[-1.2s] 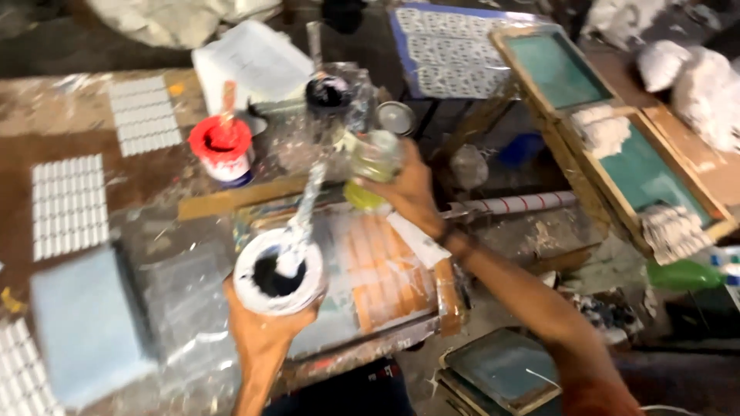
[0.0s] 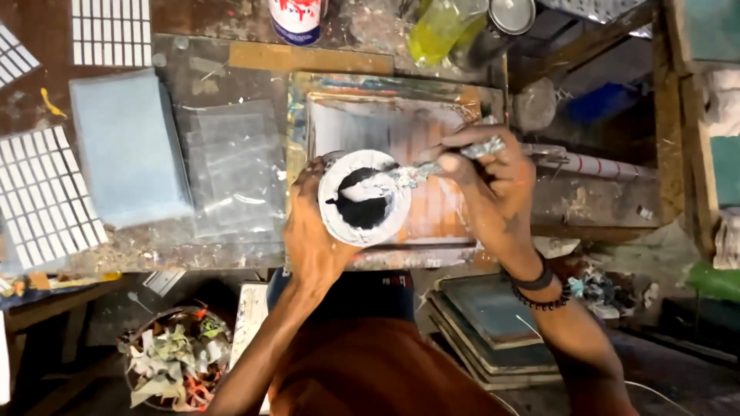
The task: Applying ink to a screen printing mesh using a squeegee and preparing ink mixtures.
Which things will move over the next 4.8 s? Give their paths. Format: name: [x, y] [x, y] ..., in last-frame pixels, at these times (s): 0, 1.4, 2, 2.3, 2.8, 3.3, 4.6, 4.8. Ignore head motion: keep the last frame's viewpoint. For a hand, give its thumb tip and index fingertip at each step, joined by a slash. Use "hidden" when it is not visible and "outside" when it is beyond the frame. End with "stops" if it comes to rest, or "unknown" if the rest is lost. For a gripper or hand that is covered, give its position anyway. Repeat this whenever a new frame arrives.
white cup of dark ink: [363, 199] [368, 233] [371, 236] [368, 231] [370, 230] [375, 229] [377, 235] [380, 236]
paint-crusted mixing spatula: [425, 170] [396, 259] [408, 262] [401, 251] [402, 247] [407, 248] [420, 251] [420, 272]
left hand: [373, 220]/[319, 175] [368, 253]/[326, 202] [370, 257]/[330, 204] [373, 255]/[328, 200] [370, 254]/[330, 200] [372, 255]/[335, 199] [378, 261]/[338, 201] [381, 263]/[345, 205]
right hand: [443, 170]/[453, 142] [409, 268]/[404, 262] [418, 269]/[415, 265] [416, 262]/[419, 259] [418, 260]/[424, 259] [421, 258]/[422, 257] [435, 263]/[438, 266] [431, 273]/[429, 274]

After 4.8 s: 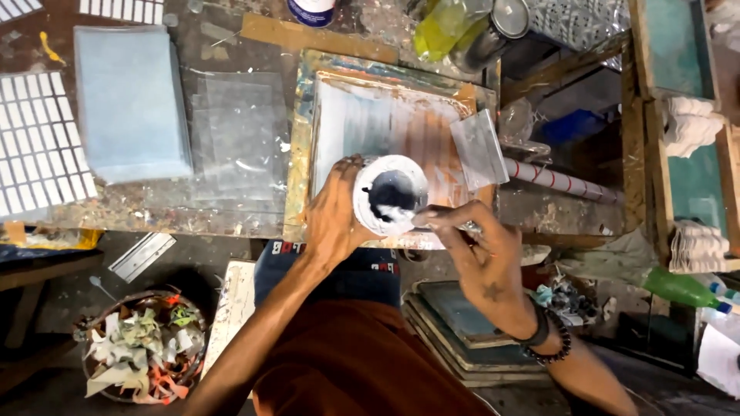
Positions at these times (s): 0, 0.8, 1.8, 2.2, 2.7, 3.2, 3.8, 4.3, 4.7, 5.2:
white cup of dark ink: [390, 196] [393, 200] [398, 201] [397, 198] [402, 204] [403, 204] [410, 216] [408, 217] [411, 211] [408, 210]
paint-crusted mixing spatula: [432, 220] [436, 217] [449, 196] [453, 191] [456, 199] [463, 201] [460, 221] [453, 231] [461, 214] [455, 214]
left hand: [388, 226]/[359, 163] [394, 229]/[363, 166] [395, 232]/[366, 166] [398, 230]/[367, 165] [402, 232]/[372, 168] [402, 233]/[376, 172] [416, 242]/[405, 188] [405, 243]/[390, 181] [405, 234]/[387, 176] [405, 236]/[379, 175]
right hand: [444, 219]/[441, 220] [452, 213]/[450, 215] [459, 207]/[459, 207] [466, 202]/[464, 201] [470, 207]/[469, 205] [477, 209]/[472, 203] [487, 207]/[465, 241] [486, 227]/[471, 250] [506, 235]/[481, 260] [505, 232]/[477, 263]

